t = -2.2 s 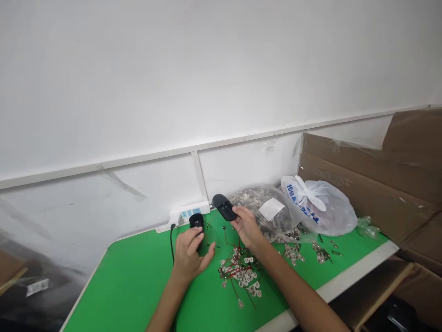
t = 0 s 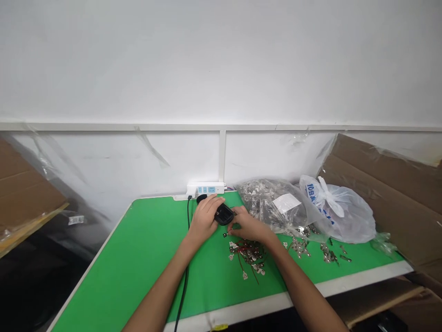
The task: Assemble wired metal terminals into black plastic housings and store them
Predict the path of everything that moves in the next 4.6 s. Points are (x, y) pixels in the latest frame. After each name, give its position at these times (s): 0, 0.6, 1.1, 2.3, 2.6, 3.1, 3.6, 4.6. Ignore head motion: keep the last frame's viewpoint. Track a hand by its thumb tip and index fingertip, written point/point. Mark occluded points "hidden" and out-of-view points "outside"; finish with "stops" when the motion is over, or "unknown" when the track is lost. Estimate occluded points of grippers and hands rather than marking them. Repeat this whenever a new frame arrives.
red wire with metal terminals: (229, 231) (233, 219) (232, 221) (231, 223) (230, 224) (230, 224) (230, 224) hidden
left hand: (214, 214)/(224, 201) (218, 206)/(214, 194) (224, 216)/(224, 202) (222, 216)/(222, 202) (221, 217)/(222, 202) (221, 218)/(224, 207) (222, 222)/(226, 205) (227, 218)/(228, 209)
right hand: (230, 234)/(229, 234) (229, 211)/(230, 210) (225, 211)/(225, 212) (223, 211)/(225, 216) (224, 212)/(224, 216) (224, 212)/(224, 216) (222, 215)/(223, 216) (221, 216)/(223, 218)

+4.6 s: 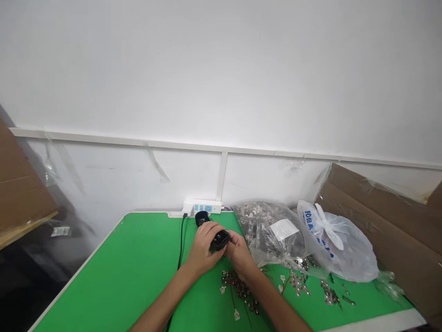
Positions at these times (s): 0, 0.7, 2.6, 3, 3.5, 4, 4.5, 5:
black plastic housing: (220, 241) (213, 233) (215, 246) (216, 243) (216, 244) (216, 246) (214, 247) (218, 236)
left hand: (223, 241)/(225, 231) (217, 222)/(217, 222) (222, 234)/(224, 234) (223, 232)/(224, 233) (223, 234)/(226, 236) (223, 234)/(225, 236) (223, 236)/(225, 237) (215, 224)/(222, 224)
right hand: (217, 239)/(219, 241) (225, 242)/(221, 232) (221, 255)/(220, 240) stops

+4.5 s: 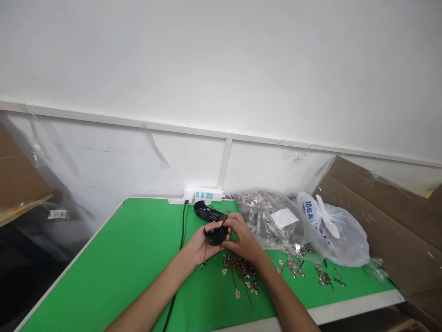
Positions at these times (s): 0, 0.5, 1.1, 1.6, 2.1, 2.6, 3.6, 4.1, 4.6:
black plastic housing: (215, 233) (219, 223) (220, 216) (225, 227) (225, 230) (225, 231) (224, 234) (225, 226) (213, 210)
red wire with metal terminals: (205, 254) (205, 245) hidden hidden hidden hidden hidden hidden (216, 209)
left hand: (224, 223)/(226, 224) (216, 211)/(223, 212) (225, 222)/(221, 205) (230, 235)/(226, 222) (229, 235)/(226, 223) (228, 234)/(227, 225) (224, 236)/(226, 227) (226, 231)/(225, 220) (220, 210)/(213, 205)
right hand: (222, 241)/(221, 228) (222, 238)/(223, 220) (222, 231)/(224, 217) (228, 234)/(228, 223) (229, 237)/(226, 227) (228, 238)/(226, 228) (228, 241)/(224, 231) (226, 234)/(226, 223) (230, 225)/(232, 221)

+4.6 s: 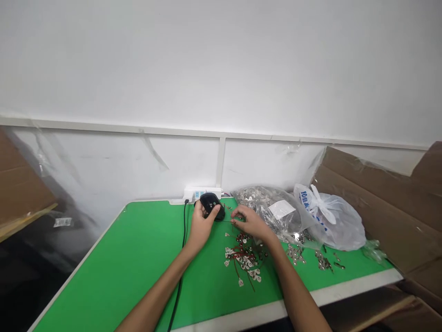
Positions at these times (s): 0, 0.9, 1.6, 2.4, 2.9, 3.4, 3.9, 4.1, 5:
black plastic housing: (212, 207) (224, 212) (227, 211) (208, 210) (213, 232) (215, 235) (219, 240) (223, 243) (230, 243)
red wire with metal terminals: (215, 206) (219, 203) (227, 209) hidden hidden hidden hidden hidden hidden
red wire with metal terminals: hidden hidden hidden hidden (237, 236) (241, 232) (236, 221) (235, 218) (227, 219)
left hand: (218, 206)/(212, 202) (226, 221)/(223, 209) (230, 218)/(228, 210) (199, 195)/(197, 191) (212, 206)/(214, 209) (223, 214)/(225, 215) (226, 219)/(230, 219) (229, 219)/(233, 220) (228, 214)/(230, 217)
right hand: (229, 220)/(231, 217) (232, 216)/(235, 201) (233, 217)/(236, 200) (238, 210)/(235, 215) (244, 244)/(248, 240) (244, 231)/(246, 229) (239, 222)/(237, 216) (235, 215)/(234, 210) (228, 218)/(230, 219)

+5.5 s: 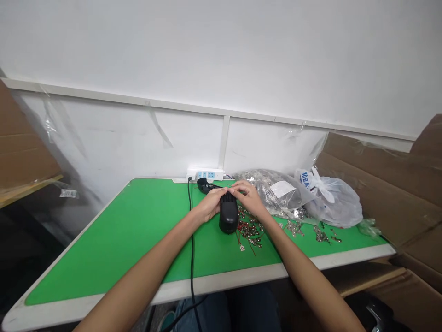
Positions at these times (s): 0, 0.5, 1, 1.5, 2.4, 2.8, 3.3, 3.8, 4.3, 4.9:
black plastic housing: (229, 212) (224, 214) (218, 215) (221, 198) (227, 181) (230, 184) (226, 186) (227, 179) (246, 188) (238, 194)
red wire with metal terminals: (229, 191) hidden hidden hidden (216, 173) (217, 170) (218, 167) (218, 163) hidden hidden
right hand: (231, 189)/(230, 193) (232, 202)/(226, 194) (229, 202)/(226, 198) (239, 189)/(235, 180) (225, 199)/(220, 190) (226, 196)/(224, 193) (226, 196)/(222, 195) (228, 193)/(228, 184) (259, 171)/(249, 174) (244, 181)/(237, 180)

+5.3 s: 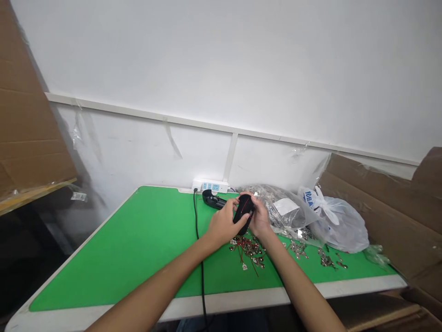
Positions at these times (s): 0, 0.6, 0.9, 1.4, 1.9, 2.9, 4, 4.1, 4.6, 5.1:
black plastic housing: (244, 213) (241, 213) (240, 215) (241, 218) (242, 217) (241, 220) (236, 209) (236, 209) (236, 209) (231, 199)
red wire with metal terminals: hidden hidden (235, 210) (238, 210) (239, 209) (239, 215) (233, 205) (233, 204) (232, 201) (227, 198)
left hand: (248, 216)/(240, 204) (243, 209)/(238, 204) (239, 207)/(237, 207) (235, 201)/(233, 210) (236, 202)/(233, 203) (235, 204)/(233, 212) (227, 196)/(223, 207) (227, 195)/(223, 206) (227, 194)/(227, 196) (224, 195)/(221, 183)
right hand: (251, 197)/(243, 196) (243, 197)/(239, 195) (243, 196)/(238, 196) (244, 197)/(237, 199) (245, 198)/(238, 198) (243, 199)/(235, 198) (240, 197)/(233, 202) (239, 197)/(232, 201) (241, 195)/(231, 201) (233, 201)/(232, 195)

